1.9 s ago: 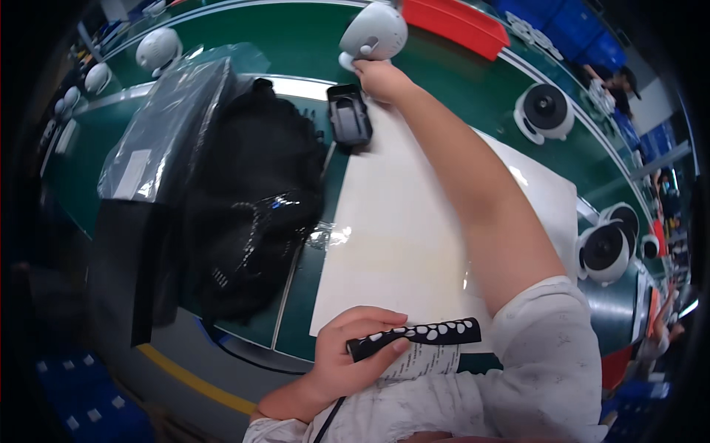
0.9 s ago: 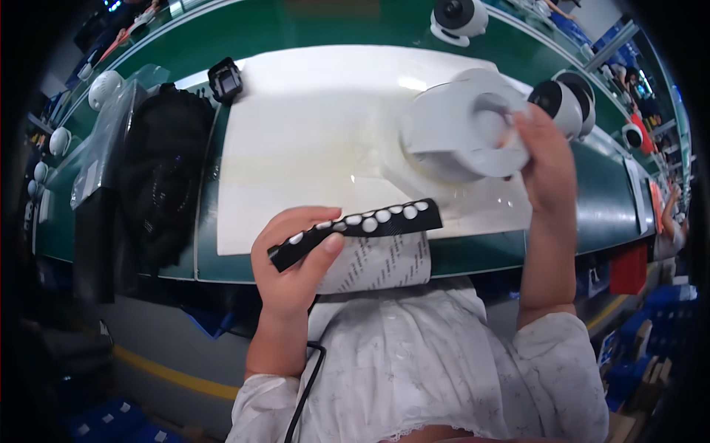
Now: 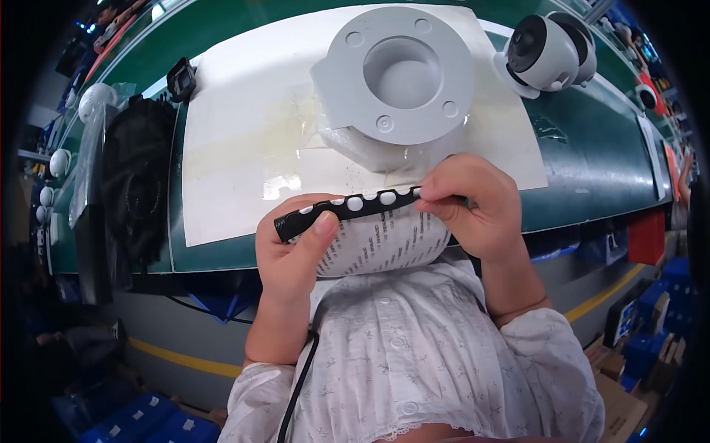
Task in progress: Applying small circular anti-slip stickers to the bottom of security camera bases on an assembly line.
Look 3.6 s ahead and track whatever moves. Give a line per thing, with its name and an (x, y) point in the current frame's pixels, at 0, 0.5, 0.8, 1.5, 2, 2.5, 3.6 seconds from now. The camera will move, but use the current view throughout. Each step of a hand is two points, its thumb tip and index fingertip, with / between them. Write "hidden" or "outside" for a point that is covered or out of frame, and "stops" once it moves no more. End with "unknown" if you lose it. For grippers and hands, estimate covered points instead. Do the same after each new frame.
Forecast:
black sticker sheet: (372, 213) (371, 207) (381, 210) (380, 234) (431, 193) (446, 200) (441, 184)
white security camera: (394, 83) (394, 83) (394, 83) (394, 83) (401, 85) (409, 87) (387, 84)
left hand: (327, 217)/(334, 198) (334, 210)/(338, 193) (336, 218)/(357, 191) (400, 234)/(401, 222) (397, 196)/(402, 167) (409, 207)/(413, 179) (406, 191)/(407, 169)
right hand: (416, 213)/(427, 189) (436, 200)/(477, 144) (464, 183)/(504, 160) (418, 219)/(414, 175) (446, 22)/outside (458, 21)/outside (419, 43)/outside

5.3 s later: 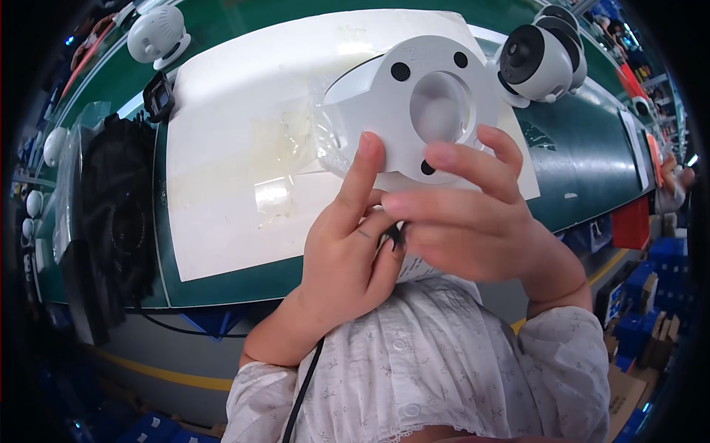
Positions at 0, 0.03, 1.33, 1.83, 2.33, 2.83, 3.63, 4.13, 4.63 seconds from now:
black sticker sheet: (397, 237) (392, 236) (423, 242) (408, 250) (379, 254) (367, 248) (467, 320) (419, 315) (435, 333)
white security camera: (413, 109) (412, 108) (423, 64) outside outside stops
white security camera: (158, 35) (158, 35) (158, 35) (158, 35) (158, 35) outside (418, 96) stops
left hand: (395, 233)/(398, 213) (396, 233)/(399, 214) (395, 247)/(394, 221) (374, 257)/(377, 234) (338, 256)/(336, 240) (322, 247)/(321, 235) (440, 368)/(434, 371) (387, 322)/(372, 286) (427, 381)/(370, 335)
right hand: (425, 237)/(431, 235) (427, 238)/(437, 242) (483, 74)/(469, 49) (393, 5)/(392, 4) (234, 50)/(240, 33) outside (500, 339)/(443, 314) (474, 296)/(436, 268) (458, 327)/(467, 277)

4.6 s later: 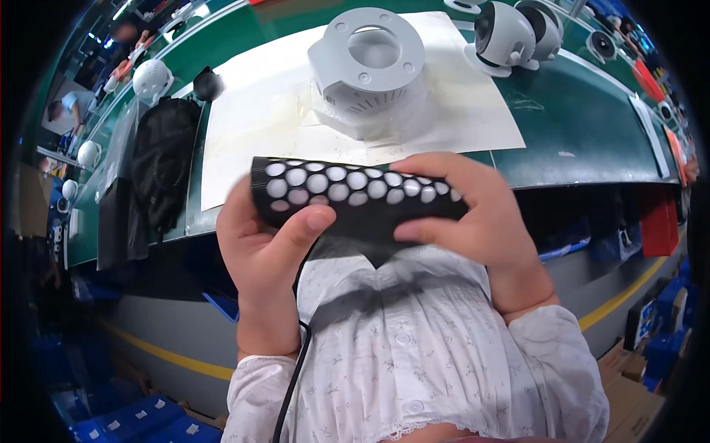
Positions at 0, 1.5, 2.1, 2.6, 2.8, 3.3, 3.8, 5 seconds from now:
black sticker sheet: (361, 202) (380, 142) (390, 141) (407, 141) (403, 138) (402, 141) (394, 137) (388, 139)
white security camera: (367, 62) (367, 62) (367, 62) (375, 71) (372, 72) (370, 77) (372, 67) (378, 65)
left hand: (333, 222)/(291, 173) (352, 163)/(343, 147) (359, 155)/(349, 136) (370, 159)/(364, 139) (368, 162)/(362, 136) (375, 160)/(372, 135) (377, 144)/(371, 123) (369, 148)/(363, 129)
right hand: (405, 230)/(401, 168) (416, 129)/(420, 106) (421, 52)/outside (403, 28)/outside (387, 29)/outside (357, 32)/outside (396, 90)/(393, 83) (413, 117)/(410, 112)

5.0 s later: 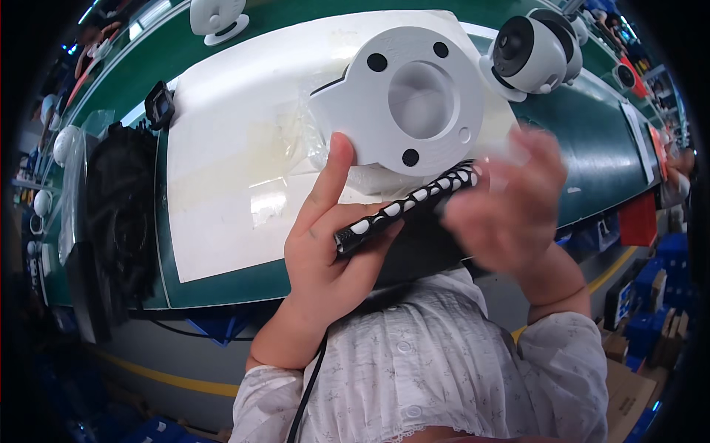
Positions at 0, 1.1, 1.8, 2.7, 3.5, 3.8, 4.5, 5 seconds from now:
black sticker sheet: (416, 221) (401, 220) (371, 229) (372, 228) (399, 229) (400, 233) (416, 231) (424, 221)
white security camera: (402, 102) (408, 20) outside stops
white security camera: (217, 16) (217, 16) (217, 16) outside (390, 101) stops
left hand: (390, 227)/(387, 209) (356, 235)/(337, 221) (343, 237)/(329, 207) (334, 235)/(323, 220) (377, 233)/(357, 234) (381, 233)/(352, 243) (395, 241)/(373, 237) (395, 229)/(374, 221)
right hand: (457, 207)/(459, 209) (467, 7)/(449, 5) (280, 33)/(291, 14) outside (436, 230)/(449, 194) (436, 210)/(444, 195) (423, 275)/(426, 277) (483, 95)/(569, 14)

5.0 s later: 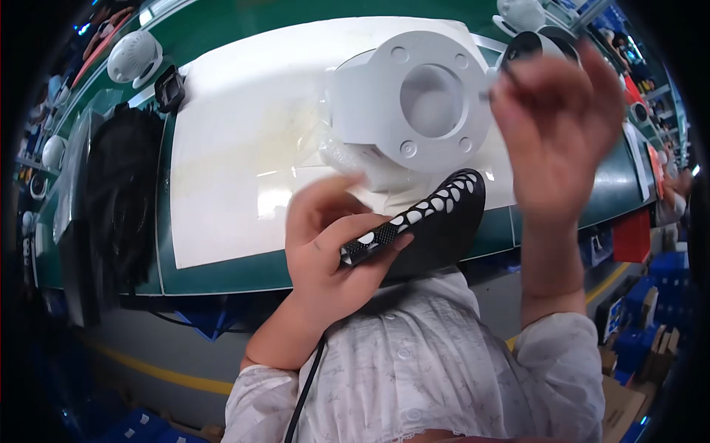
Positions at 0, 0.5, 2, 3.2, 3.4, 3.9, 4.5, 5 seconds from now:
black sticker sheet: (433, 224) (456, 215) (442, 223) (447, 220) (442, 222) (421, 219) (350, 221) (368, 224)
white security camera: (413, 105) (416, 101) (404, 106) (421, 109) (417, 110) (424, 48) outside outside
white security camera: (134, 58) (134, 58) (134, 58) (134, 58) (134, 58) (134, 58) (134, 58) outside
left hand: (403, 231)/(384, 220) (421, 242)/(414, 221) (415, 237)/(414, 212) (413, 230)/(410, 214) (410, 230)/(407, 211) (377, 235)/(361, 215) (323, 240)/(299, 220) (336, 248)/(317, 232)
right hand: (500, 107)/(585, 39) (492, 80)/(505, 11) (442, 160)/(447, 145) (476, 152)/(485, 147) (482, 167)/(482, 153) (478, 69)/(472, 40) (299, 26)/(300, 16) outside

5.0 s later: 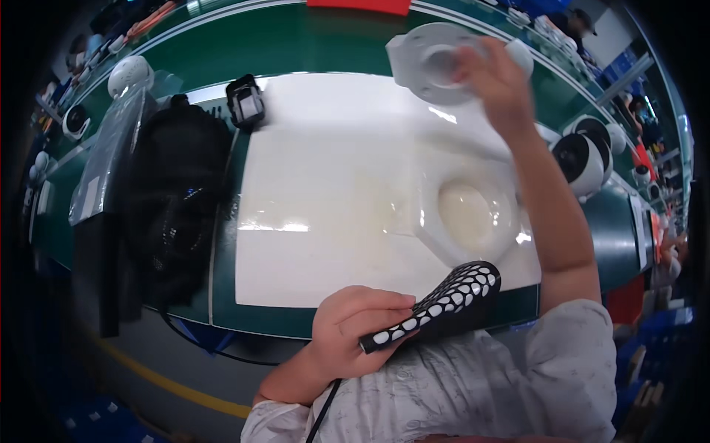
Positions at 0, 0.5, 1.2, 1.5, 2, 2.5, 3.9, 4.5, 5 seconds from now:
black sticker sheet: (446, 308) (482, 305) (480, 313) (479, 312) (469, 313) (468, 305) (504, 294) (491, 299) (476, 291)
white security camera: (438, 63) (505, 204) (505, 204) (505, 204) (505, 204) (505, 204) (496, 205) (504, 198) (508, 199)
left hand: (406, 323)/(400, 309) (452, 309)/(442, 304) (466, 309)/(450, 299) (464, 319)/(454, 295) (451, 310)/(442, 307) (452, 313)/(452, 302) (467, 296)/(469, 282) (476, 292)/(480, 271) (474, 289)/(462, 282)
right hand: (468, 53)/(464, 47) (564, 237)/(591, 214) (492, 351)/(514, 331) (484, 309)/(534, 259) (491, 308)/(506, 303) (505, 325)/(531, 329) (538, 207)/(539, 164) (530, 260)/(533, 251) (505, 304)/(511, 307)

